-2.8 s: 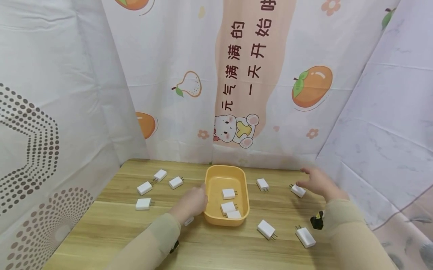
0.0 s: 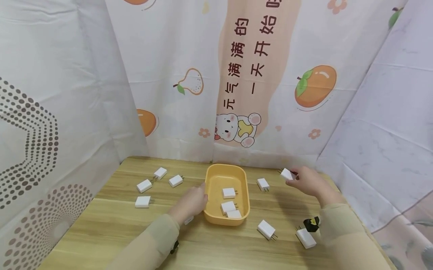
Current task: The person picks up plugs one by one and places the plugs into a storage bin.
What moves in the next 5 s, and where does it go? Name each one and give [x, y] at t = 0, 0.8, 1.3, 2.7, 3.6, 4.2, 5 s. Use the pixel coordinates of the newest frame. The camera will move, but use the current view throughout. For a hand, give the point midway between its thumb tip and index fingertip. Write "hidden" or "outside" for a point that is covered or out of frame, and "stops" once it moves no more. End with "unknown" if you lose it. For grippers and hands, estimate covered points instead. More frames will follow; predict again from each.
white charger plug: [288, 175] [269, 174] [248, 173] [233, 184] [236, 198] stops
right hand: [293, 183] [275, 181] [252, 179] [236, 190] [237, 188] [244, 173] [257, 173]

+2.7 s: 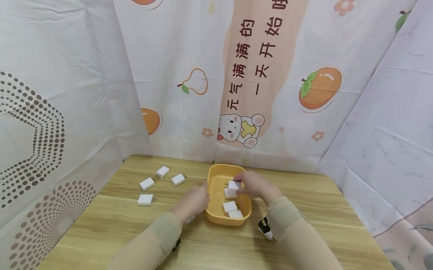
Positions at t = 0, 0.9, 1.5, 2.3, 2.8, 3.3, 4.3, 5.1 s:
white charger plug: [235, 184] [238, 198] stops
right hand: [238, 190] [240, 188] [247, 174] [259, 174] [283, 185] [297, 186] [303, 229] [311, 243]

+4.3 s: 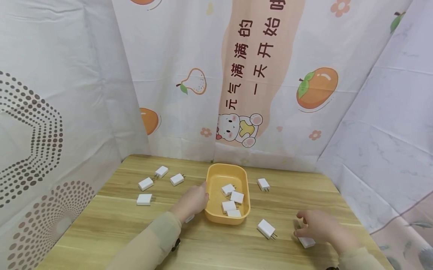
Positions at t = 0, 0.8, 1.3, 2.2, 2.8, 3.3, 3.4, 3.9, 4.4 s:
white charger plug: [306, 240] [303, 236] [301, 235] [296, 188] [289, 184] [275, 177] [271, 176] [252, 168] [242, 168]
right hand: [301, 228] [308, 241] [308, 240] [298, 197] [292, 191] [277, 184] [274, 182] [254, 174] [243, 173]

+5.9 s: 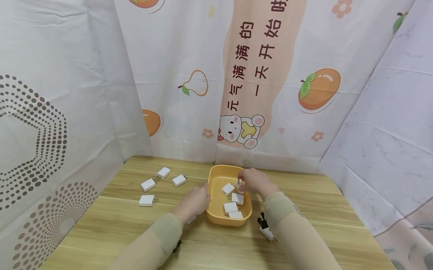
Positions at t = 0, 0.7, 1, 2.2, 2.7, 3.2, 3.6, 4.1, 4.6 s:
right hand: [243, 186] [244, 184] [245, 182] [250, 172] [272, 177] [278, 180] [275, 190] [271, 211] [272, 230]

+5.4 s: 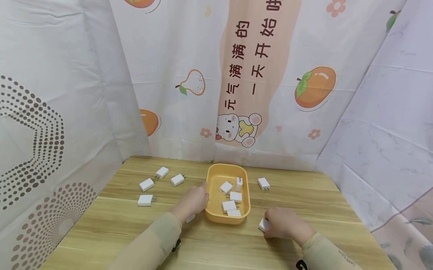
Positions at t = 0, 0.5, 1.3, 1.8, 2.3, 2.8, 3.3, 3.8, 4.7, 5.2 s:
white charger plug: [265, 225] [264, 225] [276, 193] [276, 192] [264, 184] [246, 176] [230, 175] [227, 175] [225, 190] [222, 197]
right hand: [273, 233] [274, 233] [280, 201] [281, 199] [269, 191] [249, 181] [233, 180] [230, 181] [228, 194] [231, 191]

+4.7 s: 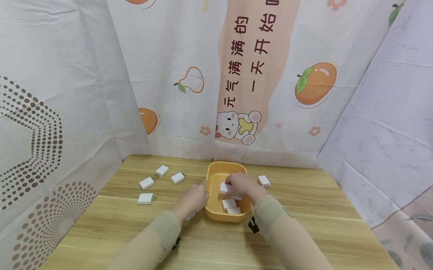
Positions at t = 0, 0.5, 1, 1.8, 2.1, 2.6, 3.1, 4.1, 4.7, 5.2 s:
right hand: [228, 193] [230, 190] [232, 180] [232, 173] [237, 166] [257, 158] [269, 175] [269, 187] [269, 189] [267, 184]

